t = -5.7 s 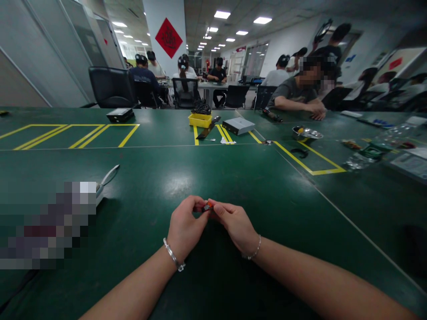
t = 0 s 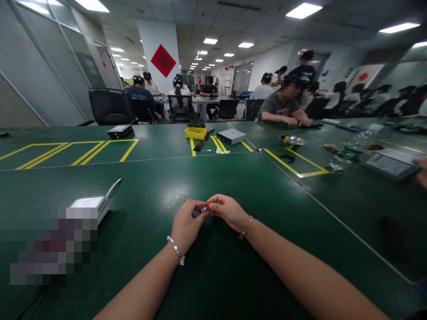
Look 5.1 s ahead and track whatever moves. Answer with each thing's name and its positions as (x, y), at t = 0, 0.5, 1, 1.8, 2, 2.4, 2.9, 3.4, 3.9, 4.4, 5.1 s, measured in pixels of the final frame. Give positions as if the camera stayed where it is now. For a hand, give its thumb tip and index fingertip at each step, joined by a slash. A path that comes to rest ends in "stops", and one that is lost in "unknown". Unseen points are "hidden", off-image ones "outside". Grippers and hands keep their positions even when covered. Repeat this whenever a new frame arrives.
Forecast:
small gray metal part: (202, 210) (201, 209) (196, 208) (303, 191) (304, 191) (305, 191) (299, 187) (293, 184) hidden hidden (195, 206)
small red plastic cap: (208, 205) (206, 205) (201, 205) (264, 195) (273, 194) (305, 189) (305, 189) (305, 189) (305, 189) (270, 188) (238, 187)
left hand: (208, 203)/(209, 198) (208, 201)/(207, 197) (205, 200)/(203, 196) (207, 206)/(209, 200) (208, 207)/(211, 201) (210, 211)/(214, 199) (211, 211)/(214, 203) (211, 210)/(214, 205) (208, 198)/(210, 196) (205, 195)/(204, 194) (203, 199)/(201, 193)
right hand: (211, 197)/(211, 194) (210, 198)/(208, 194) (208, 201)/(203, 196) (311, 179)/(308, 180) (307, 172)/(304, 170) (218, 201)/(211, 189) (303, 181)/(302, 179) (296, 175)/(294, 173) (217, 194)/(215, 191) (276, 170)/(284, 164) (241, 181)/(242, 181)

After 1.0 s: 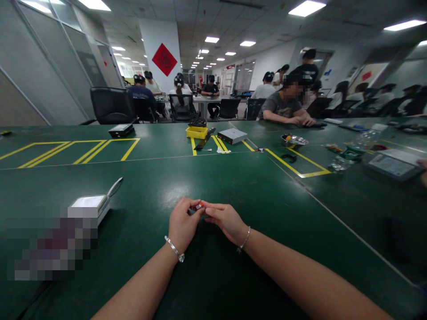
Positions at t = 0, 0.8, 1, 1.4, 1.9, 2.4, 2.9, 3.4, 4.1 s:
small gray metal part: (197, 207) (305, 192) (306, 192) (307, 191) (300, 188) (295, 184) hidden hidden (196, 205)
small red plastic cap: (202, 204) (265, 196) (275, 194) (307, 190) (307, 190) (307, 190) (307, 190) (272, 188) (239, 187)
left hand: (206, 199)/(204, 196) (208, 206)/(210, 200) (209, 207)/(211, 201) (211, 210)/(215, 199) (211, 210)/(215, 203) (212, 209)/(215, 204) (208, 198)/(211, 196) (206, 195)/(205, 193) (204, 198)/(202, 192)
right hand: (209, 201)/(204, 196) (313, 179)/(310, 180) (309, 172)/(306, 170) (218, 200)/(212, 189) (305, 181)/(304, 179) (298, 175)/(296, 173) (218, 194)/(216, 191) (278, 169)/(286, 164) (242, 181)/(244, 180)

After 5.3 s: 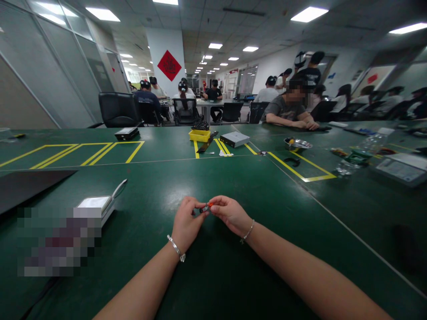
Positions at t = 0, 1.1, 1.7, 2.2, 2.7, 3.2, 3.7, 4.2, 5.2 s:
small gray metal part: (204, 209) (201, 206) (272, 176) (311, 193) (315, 193) (302, 188) (305, 182) (204, 208) hidden
small red plastic cap: (209, 205) (206, 202) hidden hidden (317, 193) (317, 193) (317, 193) (317, 193) hidden
left hand: (208, 202)/(208, 198) (208, 200)/(206, 197) (206, 204)/(207, 197) (207, 205)/(210, 202) (208, 204)/(208, 190) (210, 205)/(211, 193) (210, 205)/(211, 196) (211, 202)/(213, 198) (203, 193)/(204, 191)
right hand: (213, 200)/(214, 194) (213, 199)/(209, 194) (276, 168)/(273, 166) (319, 182)/(317, 180) (216, 206)/(208, 192) (306, 182)/(305, 181) (306, 178)/(302, 174) (215, 202)/(203, 196) (298, 181)/(299, 183)

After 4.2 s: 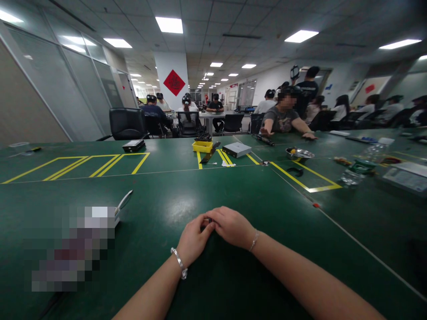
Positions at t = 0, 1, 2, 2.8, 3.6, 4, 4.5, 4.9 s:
small gray metal part: (207, 220) hidden (205, 216) (206, 220) (203, 220) (210, 220) (321, 204) (324, 208)
small red plastic cap: (316, 205) hidden (215, 217) (212, 217) (207, 217) (213, 218) (268, 215) (299, 213)
left hand: (215, 214)/(216, 209) (206, 204)/(208, 203) (210, 208)/(211, 206) (213, 212)/(212, 208) (211, 210)/(209, 208) (217, 217)/(214, 208) (212, 214)/(213, 209) (212, 215)/(213, 208)
right hand: (219, 214)/(206, 207) (303, 192)/(304, 193) (220, 206)/(219, 206) (215, 209)/(213, 205) (214, 208)/(210, 203) (218, 204)/(217, 202) (324, 193)/(323, 193) (327, 196)/(325, 198)

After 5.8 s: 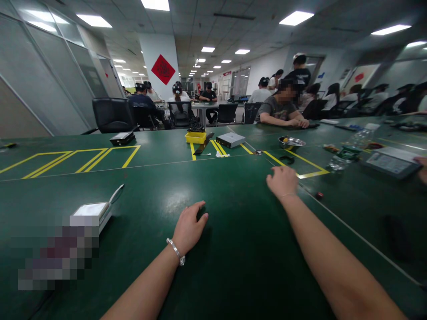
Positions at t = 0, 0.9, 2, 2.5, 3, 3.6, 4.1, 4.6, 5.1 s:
small gray metal part: (317, 196) hidden (200, 209) (200, 209) (204, 207) (203, 212) stops
small red plastic cap: (320, 195) (320, 195) (320, 195) hidden hidden (212, 209) (215, 209) (210, 210) (206, 208)

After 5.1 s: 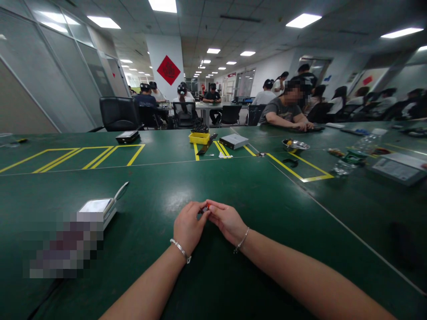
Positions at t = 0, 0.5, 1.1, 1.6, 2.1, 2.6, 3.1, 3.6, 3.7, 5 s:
small gray metal part: (204, 209) (200, 210) (202, 208) (260, 176) (287, 186) (316, 197) (316, 197) hidden hidden hidden
small red plastic cap: (209, 206) (204, 206) (205, 204) (248, 201) (286, 198) (319, 195) stops
left hand: (210, 201)/(211, 195) (206, 201)/(206, 196) (208, 200)/(207, 195) (210, 205)/(208, 199) (210, 209)/(211, 207) (209, 207)/(210, 200) (209, 208)/(208, 194) (209, 208)/(210, 197) (209, 209)/(210, 197) (212, 201)/(214, 201)
right hand: (211, 197)/(210, 192) (214, 194)/(205, 193) (213, 196)/(206, 193) (262, 167)/(262, 164) unknown

